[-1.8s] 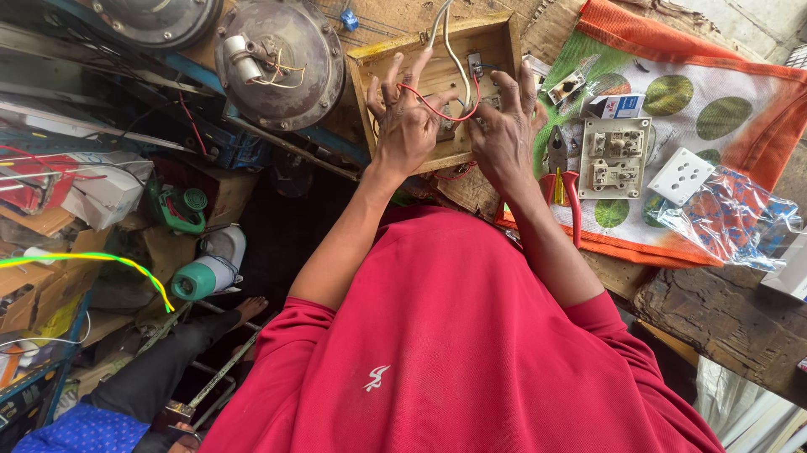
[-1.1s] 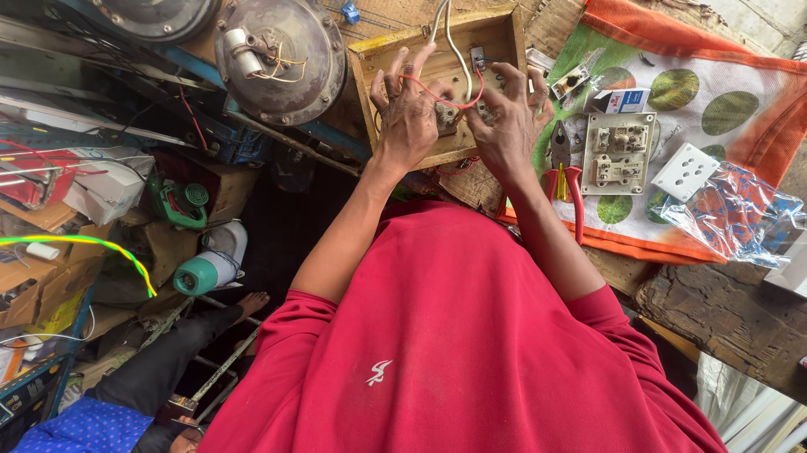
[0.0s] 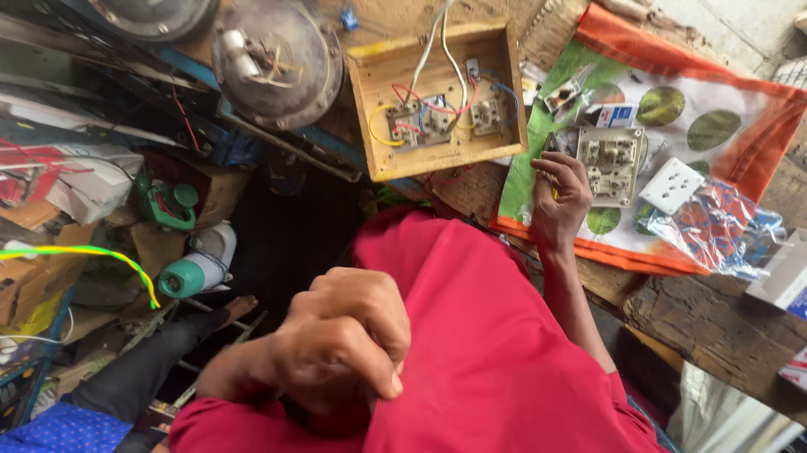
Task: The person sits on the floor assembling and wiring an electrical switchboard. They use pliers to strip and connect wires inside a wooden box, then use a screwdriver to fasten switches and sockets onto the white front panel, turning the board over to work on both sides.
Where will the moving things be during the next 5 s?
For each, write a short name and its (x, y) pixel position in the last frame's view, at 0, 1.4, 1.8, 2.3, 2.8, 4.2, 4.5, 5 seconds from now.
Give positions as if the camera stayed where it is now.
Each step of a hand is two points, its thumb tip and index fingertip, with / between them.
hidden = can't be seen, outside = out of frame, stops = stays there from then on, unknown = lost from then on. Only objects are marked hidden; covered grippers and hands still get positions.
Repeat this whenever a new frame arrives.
wooden switchboard box with white front panel: (438, 98) (443, 84) (441, 79) (449, 79) (455, 97) (455, 98) (454, 98) (444, 96)
yellow screwdriver: (555, 193) (555, 193) (555, 193) hidden hidden (626, 186) (573, 147) (523, 131)
left hand: (408, 385)/(397, 388) (381, 124)/(359, 114) (380, 117)/(357, 107) (386, 115)/(364, 98) (391, 126)/(376, 105) (486, 130)/(481, 125) (484, 130)/(476, 133) (479, 131)/(472, 132)
right hand: (540, 168)/(530, 163) (519, 76)/(517, 65) (533, 73)/(536, 69) (508, 124)/(517, 112) (530, 118)/(544, 93) (619, 177)/(631, 171) (582, 131)/(604, 121) (522, 116)/(543, 100)

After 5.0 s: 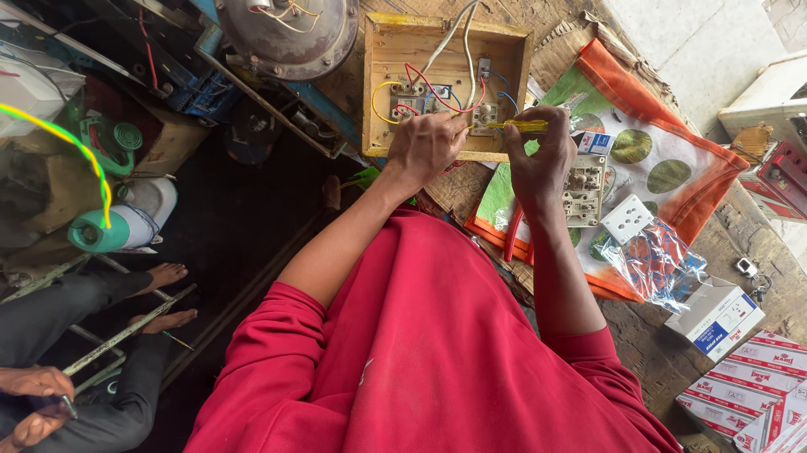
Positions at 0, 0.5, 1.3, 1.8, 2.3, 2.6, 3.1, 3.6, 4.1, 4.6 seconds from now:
yellow screwdriver: (520, 126) (505, 120) (487, 116) (489, 115) (519, 107) (524, 117) (515, 122) (517, 123) (518, 124) (506, 129)
left hand: (464, 132)/(457, 132) (462, 126)/(454, 128) (457, 126)/(447, 133) (454, 125)/(445, 131) (458, 127)/(446, 125) (457, 128)/(446, 126) (474, 161)/(450, 137) stops
right hand: (507, 125)/(529, 114) (489, 121)/(506, 115) (481, 120)/(481, 106) (487, 123)/(484, 110) (511, 108)/(520, 89) (515, 120)/(529, 107) (510, 127)/(511, 118) (510, 126)/(514, 119) (502, 129)/(519, 117) (503, 129)/(511, 99)

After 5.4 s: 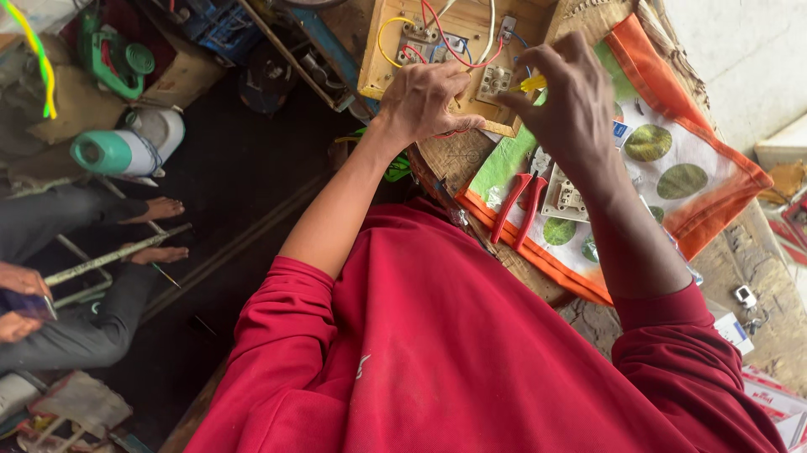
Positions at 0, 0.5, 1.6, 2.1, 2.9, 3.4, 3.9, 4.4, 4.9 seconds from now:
wooden switchboard box with white front panel: (460, 50) (461, 58) (470, 44) (463, 53) (488, 23) (567, 6) (526, 19) outside outside
yellow screwdriver: (530, 84) (540, 96) (578, 78) (580, 82) (613, 131) (638, 98) (618, 45) (611, 2) outside
left hand: (482, 129)/(450, 94) (484, 135)/(449, 104) (493, 134)/(462, 95) (498, 143)/(476, 99) (574, 68)/(552, 1) outside outside outside outside
right hand: (515, 91)/(527, 69) (526, 92)/(535, 81) (570, 69)/(566, 65) (583, 81)/(592, 48) (658, 131)/(656, 140) (622, 128)/(634, 99) (609, 49)/(616, 28) (606, 7)/outside outside

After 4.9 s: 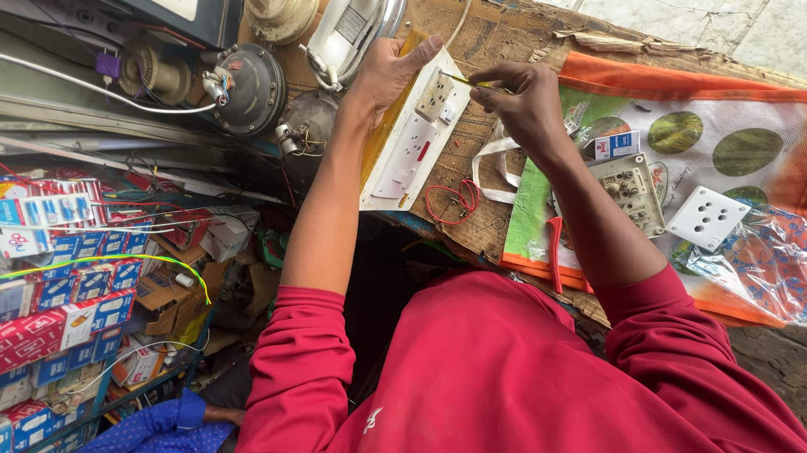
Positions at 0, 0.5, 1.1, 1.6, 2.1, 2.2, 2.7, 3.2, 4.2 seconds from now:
wooden switchboard box with white front panel: (410, 126) (411, 123) (411, 118) (408, 108) (410, 108) (412, 108) (408, 105) (414, 104) (416, 108)
yellow screwdriver: (478, 84) (476, 79) (486, 66) (486, 50) (497, 52) (494, 54) (490, 54) (488, 60) (490, 64)
left hand: (438, 50)/(428, 72) (441, 42)/(424, 73) (445, 27)/(422, 56) (445, 8)/(431, 36) (443, 10)/(431, 11) (444, 11)/(434, 35) outside/(431, 36) outside/(436, 44) (443, 0)/(421, 32)
right hand: (476, 89)/(473, 78) (473, 87)/(469, 77) (501, 50)/(499, 45) (503, 40)/(503, 25) (493, 46)/(500, 37) (487, 55)/(495, 42) (499, 45)/(497, 38) (493, 50)/(509, 37) (503, 57)/(509, 51)

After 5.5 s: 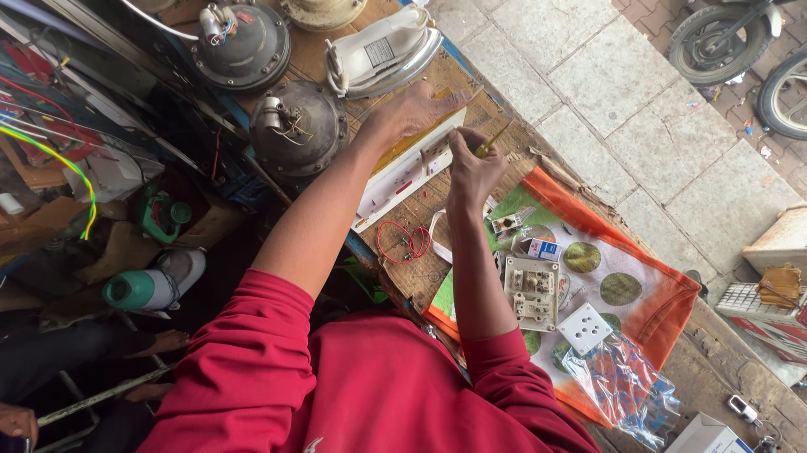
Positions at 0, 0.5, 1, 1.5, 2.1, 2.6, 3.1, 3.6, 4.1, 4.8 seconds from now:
yellow screwdriver: (489, 143) (481, 136) (484, 144) (480, 150) (482, 158) (486, 154) (482, 153) (484, 145) (481, 152) (476, 173)
left hand: (470, 100)/(439, 116) (468, 97)/(432, 125) (470, 100)/(440, 124) (470, 104)/(438, 127) (460, 106)/(439, 124) (468, 103)/(442, 121) (463, 97)/(435, 109) (466, 98)/(438, 113) (462, 101)/(434, 121) (453, 96)/(429, 117)
right hand: (455, 133)/(457, 131) (457, 123)/(451, 131) (454, 128)/(454, 131) (458, 131)/(457, 134) (458, 137)/(456, 141) (458, 135)/(459, 137) (456, 134)/(456, 135) (453, 129)/(454, 133) (453, 134)/(457, 132) (458, 184)/(460, 175)

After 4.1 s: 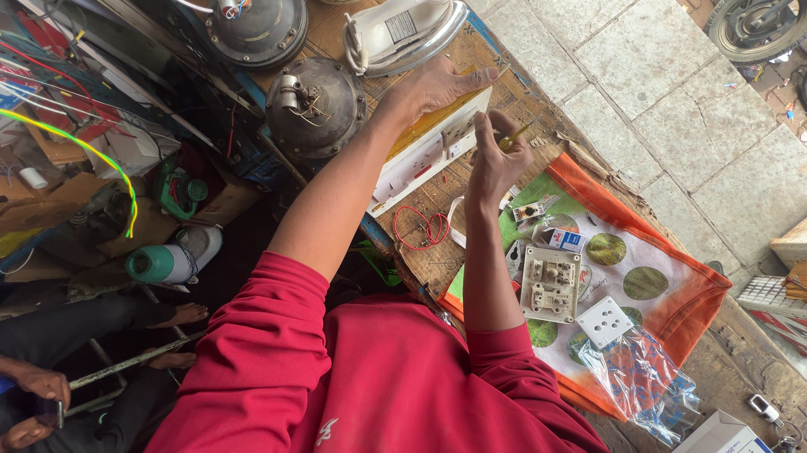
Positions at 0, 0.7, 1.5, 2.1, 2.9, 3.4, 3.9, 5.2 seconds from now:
yellow screwdriver: (511, 138) (502, 159) (461, 163) (453, 149) (463, 164) (472, 168) (466, 160) (466, 159)
left hand: (494, 83)/(460, 104) (485, 77)/(456, 99) (457, 42)/(433, 72) (465, 42)/(437, 75) (462, 46)/(426, 71) (462, 82)/(428, 104) (457, 81)/(432, 113) (456, 78)/(432, 112)
right hand: (481, 119)/(485, 117) (482, 170)/(484, 161) (451, 170)/(462, 146) (453, 159)/(457, 146) (464, 157)/(475, 146) (472, 160)/(480, 153) stops

